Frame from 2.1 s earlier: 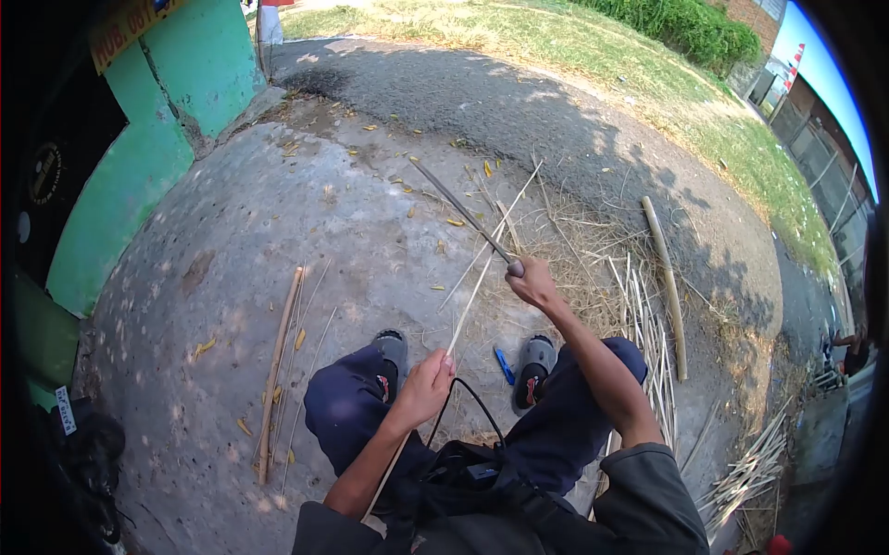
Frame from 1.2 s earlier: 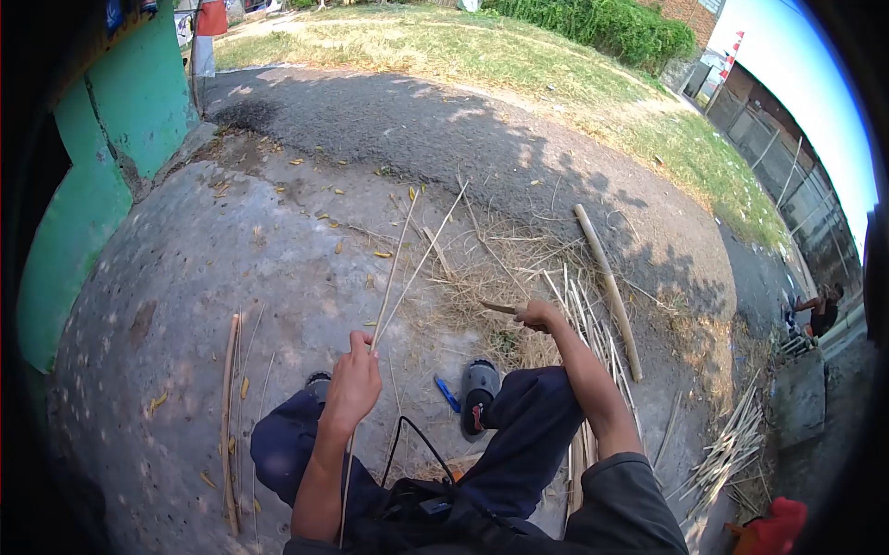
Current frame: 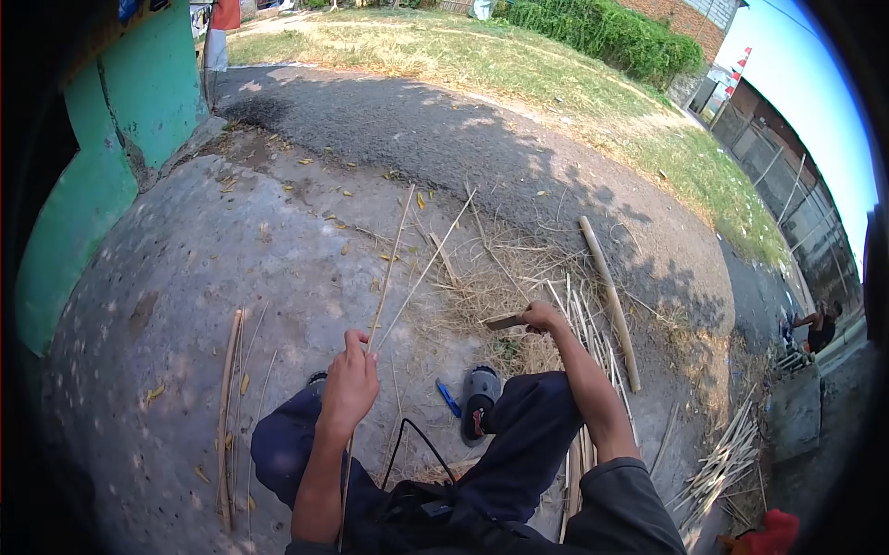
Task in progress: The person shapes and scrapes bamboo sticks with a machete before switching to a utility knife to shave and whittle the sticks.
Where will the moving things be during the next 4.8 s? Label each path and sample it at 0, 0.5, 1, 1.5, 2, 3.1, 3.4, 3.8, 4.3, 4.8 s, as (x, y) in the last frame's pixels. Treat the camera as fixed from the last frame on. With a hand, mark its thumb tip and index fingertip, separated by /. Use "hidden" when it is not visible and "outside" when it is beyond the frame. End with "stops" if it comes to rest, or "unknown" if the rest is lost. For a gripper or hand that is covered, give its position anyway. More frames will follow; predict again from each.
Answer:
machete with wooden handle: (514, 321) (523, 271) (515, 246) (514, 247) (503, 300) (518, 165) (473, 294) (449, 299) (434, 351) (413, 354)
long thin bamboo strip: (367, 351) (368, 349) (367, 348) (365, 349) (364, 352) (362, 333) (357, 341) (337, 341) (278, 232) (381, 126)
left hand: (372, 355)/(363, 342) (371, 356)/(362, 342) (370, 356)/(360, 341) (371, 357)/(360, 342) (370, 356)/(358, 340) (367, 343)/(362, 332) (355, 331)/(368, 326) (339, 335)/(335, 319) (289, 328)/(272, 270) (361, 267)/(337, 214)
right hand: (519, 318)/(527, 327) (529, 276)/(539, 278) (529, 268)/(532, 266) (526, 267)/(530, 263) (508, 297)/(516, 298) (530, 188)/(514, 191) (474, 290)/(471, 296) (454, 302)/(449, 313) (428, 365)/(425, 370) (434, 396)/(435, 395)

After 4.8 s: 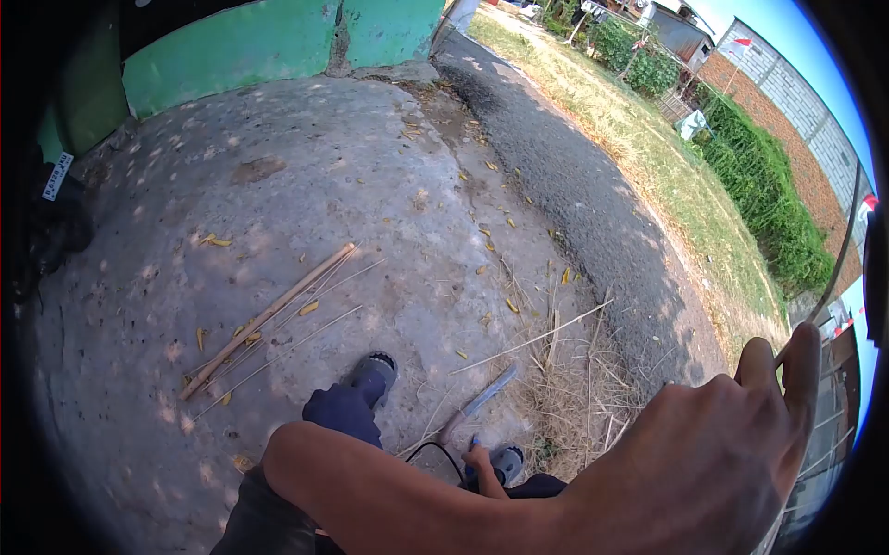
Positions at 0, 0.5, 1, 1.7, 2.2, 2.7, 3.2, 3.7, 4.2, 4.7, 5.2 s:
long thin bamboo strip: (778, 361) (720, 371) (532, 333) (520, 360) (524, 367) (552, 396) (558, 397) (546, 429) (565, 416) (561, 392) (564, 393)
blue utility knife: (474, 444) (473, 447) (473, 448) (472, 450) (492, 445) (647, 402) (688, 410) (696, 401) (721, 403) (635, 407) (618, 412)
left hand: (681, 419)/(692, 366) (688, 402)/(695, 345) (534, 336)/(541, 307) (537, 357)/(533, 331) (555, 343)/(560, 333) (584, 378)/(590, 364) (570, 409)/(565, 386) (544, 441)/(547, 425) (566, 425)/(567, 413) (556, 394)/(564, 397) (561, 393)/(565, 399)
right hand: (464, 446)/(465, 445) (465, 445)/(465, 446) (463, 460)/(462, 463) (458, 462)/(459, 459) (487, 449)/(490, 446) (626, 373)/(624, 359) (619, 367)/(634, 373) (660, 365)/(668, 375) (696, 370)/(694, 379) (587, 399)/(592, 394) (577, 406)/(587, 394)

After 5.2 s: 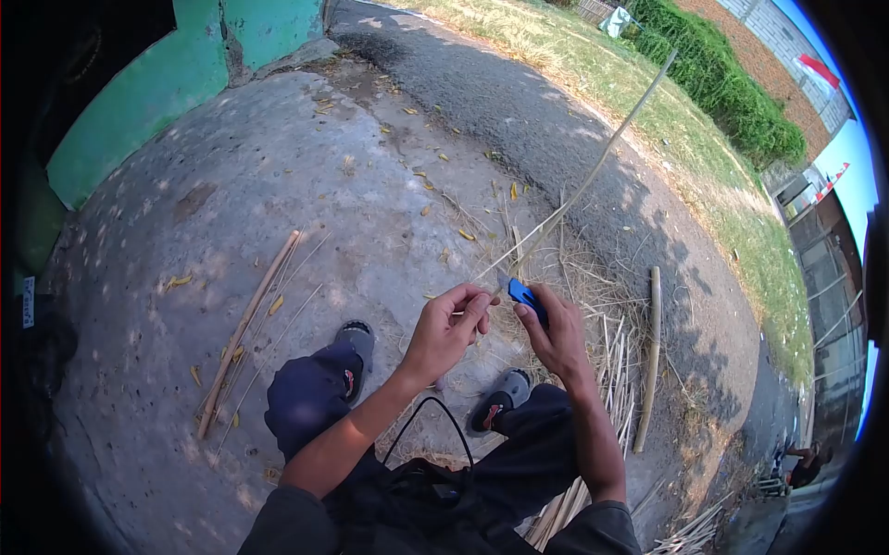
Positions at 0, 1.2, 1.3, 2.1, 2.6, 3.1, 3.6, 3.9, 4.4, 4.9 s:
long thin bamboo strip: (492, 297) (504, 296) (506, 306) (533, 300) (498, 302) (504, 296) (493, 289) (490, 288) (482, 295) (481, 298)
blue utility knife: (526, 298) (567, 281) (624, 253) (676, 279) (612, 278) (578, 280) (528, 298) (526, 297) (560, 284) (565, 282)
left hand: (486, 298)/(498, 303) (491, 309)/(490, 316) (495, 317)/(494, 323) (500, 307)/(493, 305) (468, 298)/(457, 274) (488, 308)/(493, 299) (484, 297)/(488, 296) (479, 294)/(477, 299) (472, 300)/(470, 305) (472, 303)/(468, 310)
right hand: (515, 309)/(526, 294) (565, 280)/(575, 272) (616, 252)/(619, 254) (659, 265)/(649, 249) (576, 281)/(578, 263) (563, 281)/(553, 265) (520, 303)/(530, 303) (518, 304)/(531, 308) (555, 287)/(563, 293) (554, 286)/(564, 291)

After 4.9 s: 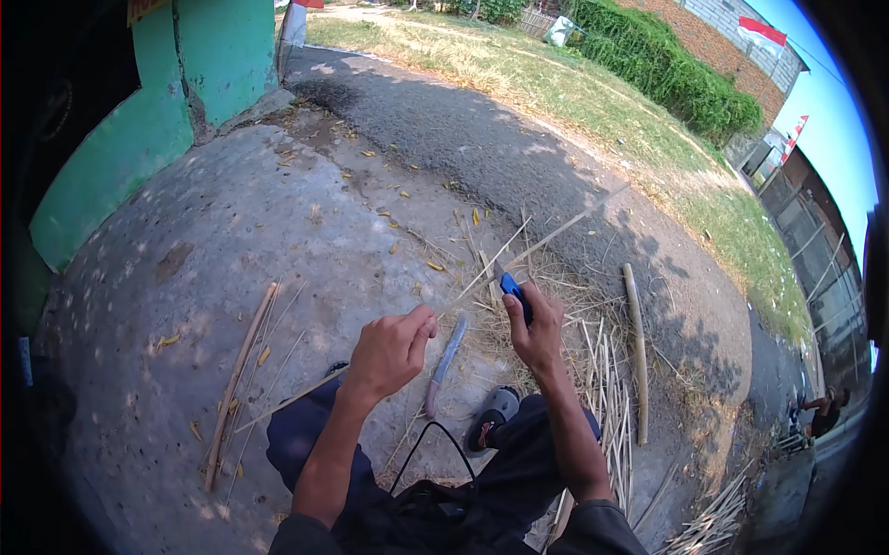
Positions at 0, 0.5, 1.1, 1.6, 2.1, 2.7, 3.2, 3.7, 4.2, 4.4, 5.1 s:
long thin bamboo strip: (436, 318) (433, 319) (429, 325) (419, 321) (425, 332) (439, 334) (440, 329) (438, 325) (439, 325) (439, 324) (428, 320)
blue utility knife: (514, 291) (513, 286) (499, 294) (478, 301) (525, 287) (539, 284) (536, 284) (536, 283) (539, 283) (532, 285) (582, 288)
left hand: (428, 323)/(427, 330) (423, 324)/(423, 329) (417, 327)/(416, 332) (417, 322)/(417, 331) (426, 332)/(428, 341) (435, 335)/(444, 354) (437, 334)/(441, 336) (436, 328)/(437, 327) (437, 328)/(436, 327) stops
right hand: (503, 297)/(515, 300) (504, 288)/(516, 297) (499, 293)/(507, 301) (464, 314)/(478, 315) (495, 293)/(496, 290) (499, 295)/(515, 284) (495, 298)/(510, 282) (497, 296)/(517, 287) (506, 293)/(523, 280) (492, 300)/(515, 286) (555, 283)/(573, 276)

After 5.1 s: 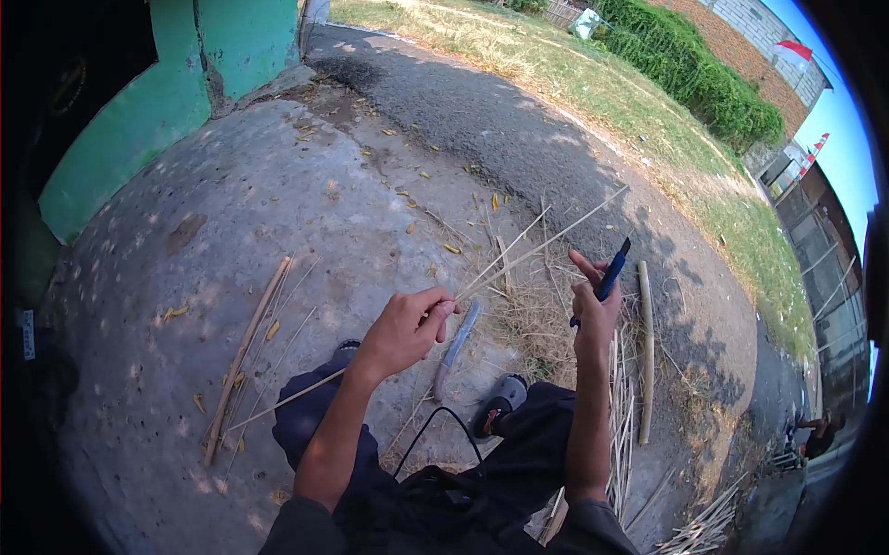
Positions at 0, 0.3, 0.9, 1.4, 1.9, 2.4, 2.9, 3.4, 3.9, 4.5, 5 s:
long thin bamboo strip: (451, 302) (457, 323) (447, 311) (446, 302) (449, 301) (450, 300) (446, 302) (438, 307) (419, 305) (319, 290) (408, 306)
blue utility knife: (607, 280) (601, 282) (578, 269) (491, 297) (486, 301) (523, 277) (532, 280) (570, 248) (580, 251) (589, 263) (597, 272)
left hand: (449, 307)/(454, 314) (464, 323)/(466, 324) (442, 301)/(440, 304) (450, 303)/(449, 308) (452, 299)/(447, 303) (452, 302)/(446, 306) (448, 303)/(442, 305) (440, 305)/(435, 307) (422, 307)/(414, 307) (314, 299)/(310, 301) (394, 315)/(380, 302)
right hand: (580, 273)/(598, 268) (568, 269)/(586, 278) (575, 273)/(565, 275) (484, 306)/(493, 302) (479, 308)/(489, 308) (516, 285)/(522, 282) (536, 278)/(539, 279) (561, 256)/(563, 263) (576, 255)/(576, 264) (573, 272)/(563, 284) (580, 256)/(570, 251)

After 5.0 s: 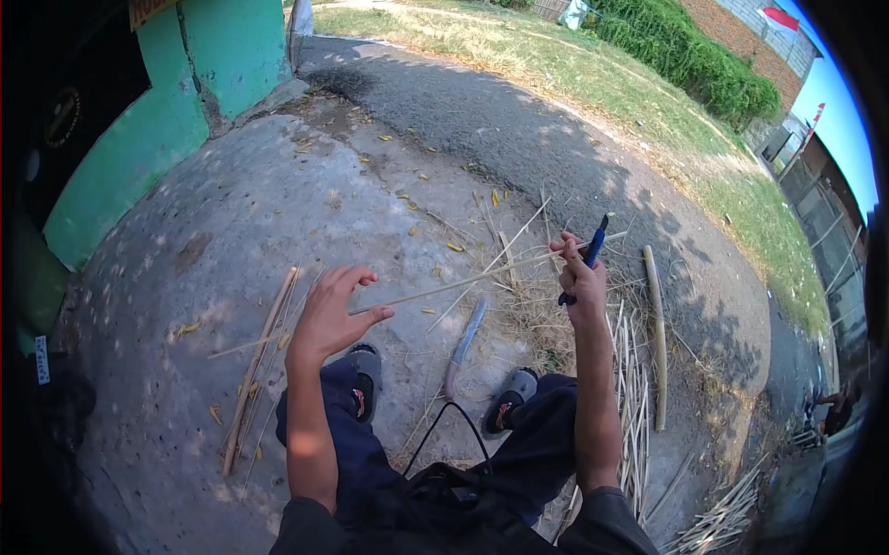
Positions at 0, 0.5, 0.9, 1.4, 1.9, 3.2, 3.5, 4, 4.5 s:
long thin bamboo strip: (403, 301) (422, 310) (419, 305) (416, 308) (417, 314) (408, 322) (418, 316) stops
blue utility knife: (589, 255) (573, 252) (478, 286) (468, 291) (476, 285) (502, 277) (475, 295) (472, 284) (467, 285)
left hand: (388, 310)/(375, 299) (437, 306)/(435, 311) (433, 300)/(431, 312) (431, 301)/(427, 314) (429, 304)/(423, 316) (426, 310)/(420, 316) (430, 304)/(426, 311) (433, 299)/(429, 308) (430, 297)/(426, 306)
right hand: (570, 241)/(561, 237) (553, 240)/(543, 234) (474, 294)/(484, 295) (460, 299)/(477, 300) (472, 290)/(487, 297) (499, 281)/(507, 289) (468, 302)/(483, 304) (467, 289)/(481, 294) (465, 288)/(480, 288)

